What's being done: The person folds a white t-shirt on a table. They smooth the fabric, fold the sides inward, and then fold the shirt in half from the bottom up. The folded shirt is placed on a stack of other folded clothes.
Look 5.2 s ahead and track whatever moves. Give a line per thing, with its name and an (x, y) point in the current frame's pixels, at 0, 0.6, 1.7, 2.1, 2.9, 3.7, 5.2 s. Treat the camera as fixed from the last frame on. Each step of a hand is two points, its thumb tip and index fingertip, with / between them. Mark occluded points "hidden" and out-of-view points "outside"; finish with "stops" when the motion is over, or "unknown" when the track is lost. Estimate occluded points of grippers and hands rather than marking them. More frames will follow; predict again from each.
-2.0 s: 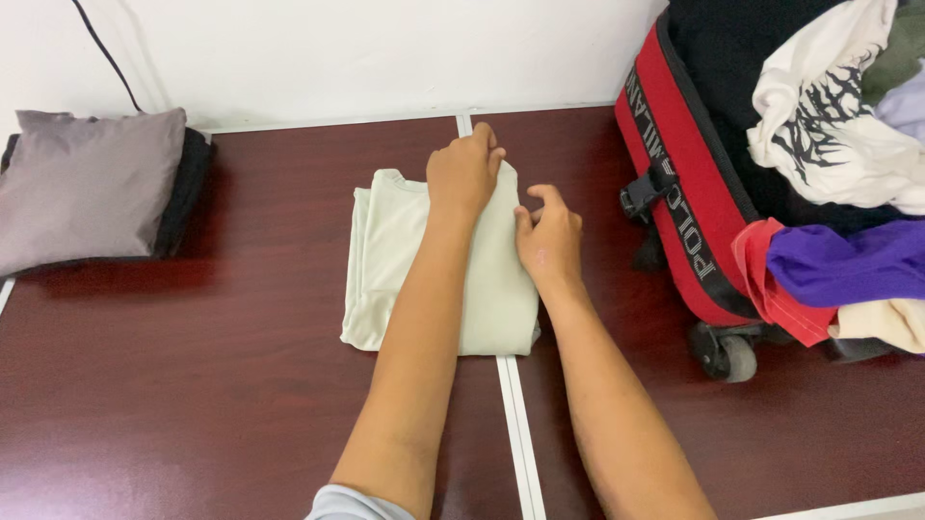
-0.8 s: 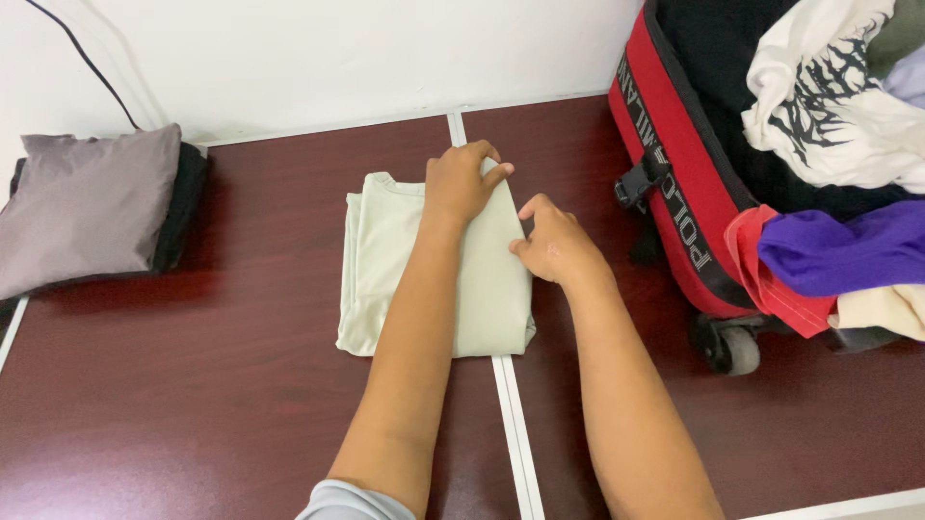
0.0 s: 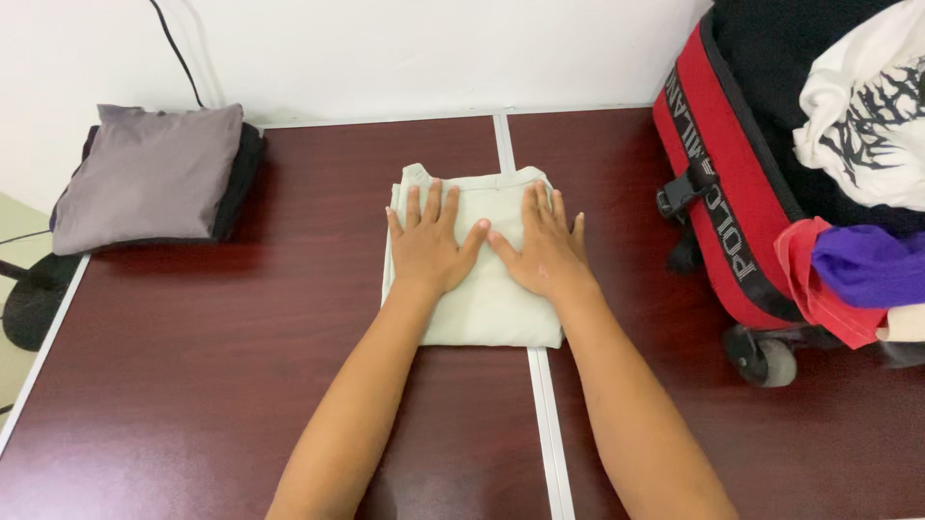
pale green folded shirt: (474, 260) (474, 260) (466, 276) (448, 269) (90, 172) (89, 181) (109, 199)
left hand: (486, 225)/(451, 184) (415, 227)/(378, 196) (394, 235)/(404, 219) (381, 232)/(388, 196) (20, 144)/(37, 94) (64, 175)/(58, 149) (459, 263)/(459, 212)
right hand: (489, 236)/(536, 186) (530, 217)/(565, 168) (523, 240)/(545, 208) (509, 255)/(504, 203) (200, 166)/(194, 107) (179, 172)/(198, 120) (521, 311)/(510, 261)

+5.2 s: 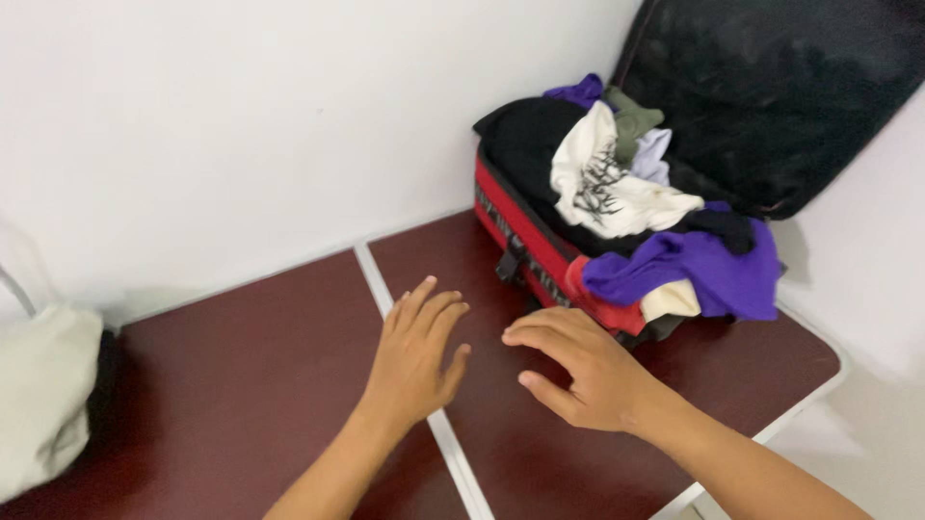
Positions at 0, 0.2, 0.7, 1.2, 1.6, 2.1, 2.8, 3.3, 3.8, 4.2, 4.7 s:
white t-shirt with black print: (607, 185) (607, 185) (739, 218) (783, 230) (613, 167) (437, 254) (471, 335) (468, 339) (463, 332) (421, 308) (445, 347)
left hand: (462, 347)/(461, 305) (583, 313)/(585, 269) (741, 254)/(742, 214) (783, 211)/(785, 178) (580, 131)/(570, 105) (349, 202)/(317, 186) (403, 281)/(401, 279) (388, 314)/(357, 302) (422, 288)/(408, 287) (274, 251)/(274, 258) (345, 403)/(312, 331)
right hand: (523, 380)/(510, 339) (668, 324)/(663, 286) (794, 257)/(796, 247) (843, 197)/(820, 186) (718, 298)/(734, 174) (600, 286)/(586, 249) (536, 341)/(535, 324) (572, 335)/(560, 312) (467, 316)/(461, 281) (570, 274)/(559, 262) (566, 329)/(557, 334)

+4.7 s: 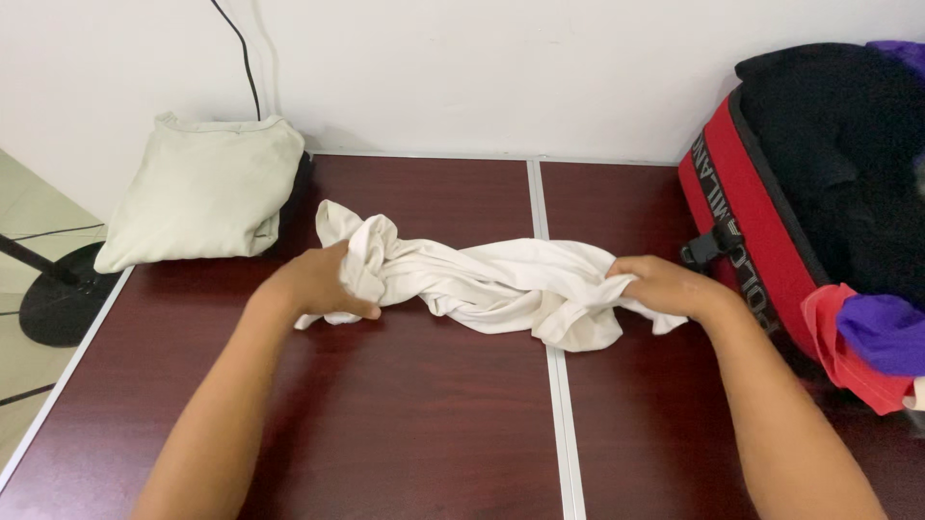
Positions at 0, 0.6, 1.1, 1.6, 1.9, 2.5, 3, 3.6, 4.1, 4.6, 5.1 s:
white t-shirt with black print: (484, 282) (505, 61) (449, 251) (475, 332) (454, 345) (456, 328) (454, 331) (460, 333) (451, 320) (461, 334) (443, 361)
left hand: (376, 318)/(352, 241) (241, 22)/(218, 9) (231, 337)/(236, 313) outside/(181, 465) (295, 310)/(299, 283) (342, 188)/(350, 162) (377, 249)/(387, 219) (344, 200)/(334, 186) (257, 132)/(247, 111) (330, 187)/(309, 154) (375, 250)/(359, 221)
right hand: (620, 287)/(608, 290) (788, 46)/(768, 56) (692, 357)/(671, 335) (724, 454)/(737, 448) (614, 341)/(645, 334) (547, 236)/(561, 229) (519, 235)/(534, 224) (394, 223)/(402, 222) (407, 174)/(414, 178) (438, 214)/(441, 194) (579, 217)/(593, 192)

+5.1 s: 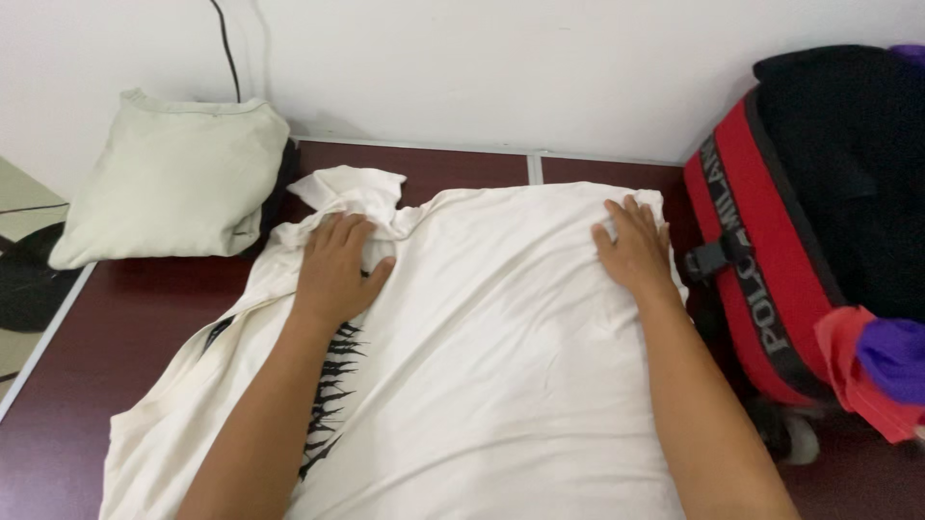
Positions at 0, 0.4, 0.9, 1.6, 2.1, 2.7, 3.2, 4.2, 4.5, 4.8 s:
white t-shirt with black print: (448, 368) (457, 391) (447, 394) (456, 362) stops
left hand: (385, 259)/(368, 227) (382, 278)/(369, 262) (335, 213)/(318, 211) (357, 260)/(324, 226) (337, 254)/(313, 214) (405, 256)/(376, 211) (402, 246)/(366, 208) (483, 255)/(457, 217) (631, 320)/(616, 270) (715, 339)/(728, 299)
right hand: (596, 227)/(610, 200) (628, 286)/(644, 252) (429, 261)/(424, 224) (355, 197)/(367, 162) (383, 208)/(386, 178) (533, 291)/(547, 241) (594, 273)/(611, 233) (597, 466)/(591, 379) (672, 482)/(683, 409) (688, 505)/(703, 423)

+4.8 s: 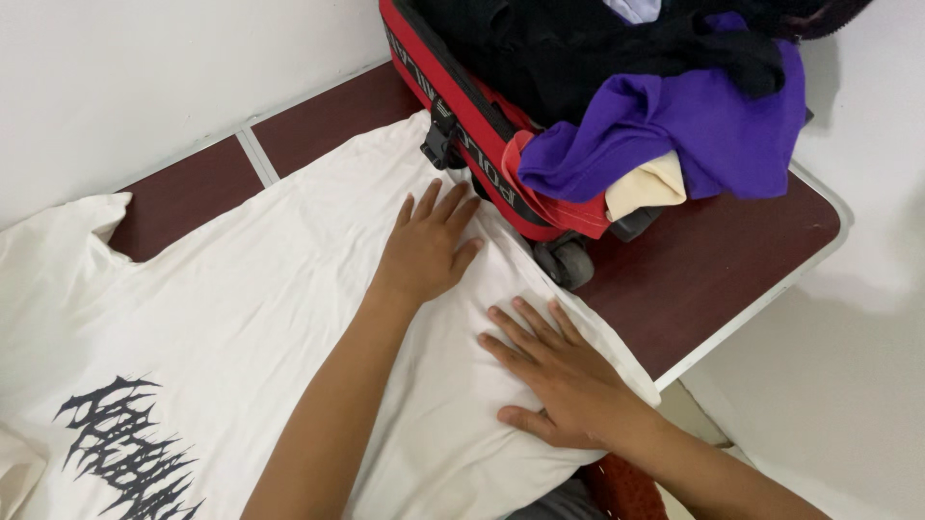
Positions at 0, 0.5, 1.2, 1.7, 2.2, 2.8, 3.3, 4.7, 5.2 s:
left hand: (478, 244)/(474, 198) (504, 229)/(488, 182) (267, 337)/(246, 287) (171, 341)/(132, 293) (197, 291)/(144, 257) (317, 193)/(309, 181) (315, 171)/(312, 171) (106, 322)/(53, 292) (213, 331)/(172, 286)
right hand: (497, 416)/(484, 334) (506, 415)/(492, 338) (448, 447)/(418, 378) (275, 268)/(261, 221) (348, 174)/(338, 150) (340, 160)/(344, 157) (328, 148)/(338, 148) (375, 180)/(395, 132) (224, 335)/(218, 265)

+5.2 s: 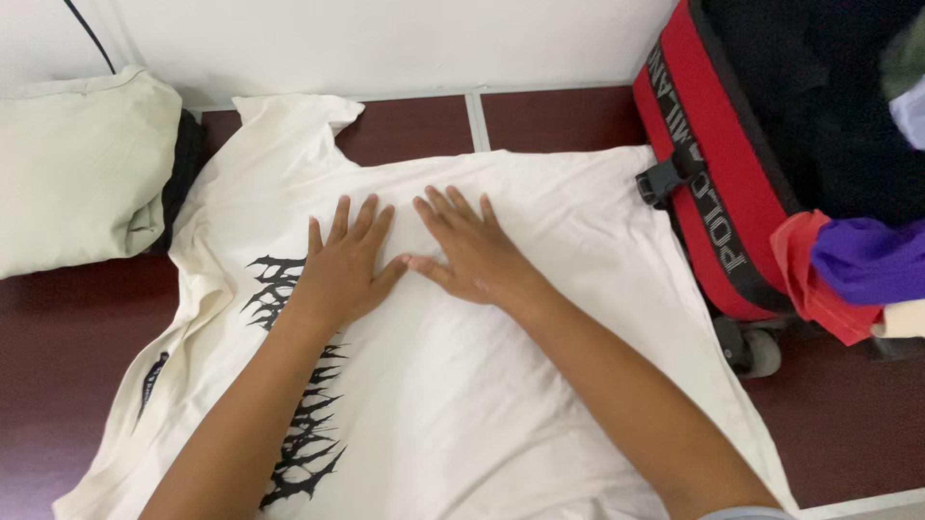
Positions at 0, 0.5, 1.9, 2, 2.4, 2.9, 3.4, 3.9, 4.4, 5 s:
left hand: (404, 257)/(384, 205) (353, 262)/(331, 213) (307, 246)/(279, 206) (304, 246)/(276, 206) (302, 246)/(274, 205) (297, 247)/(270, 206) (302, 247)/(271, 206) (447, 226)/(431, 187) (447, 239)/(435, 193) (311, 245)/(290, 200)
right hand: (412, 263)/(424, 202) (507, 238)/(517, 189) (562, 248)/(583, 200) (575, 242)/(597, 196) (594, 235)/(611, 196) (438, 321)/(449, 253) (570, 342)/(573, 280) (473, 256)/(483, 200) (540, 201)/(550, 160) (560, 188)/(587, 148)

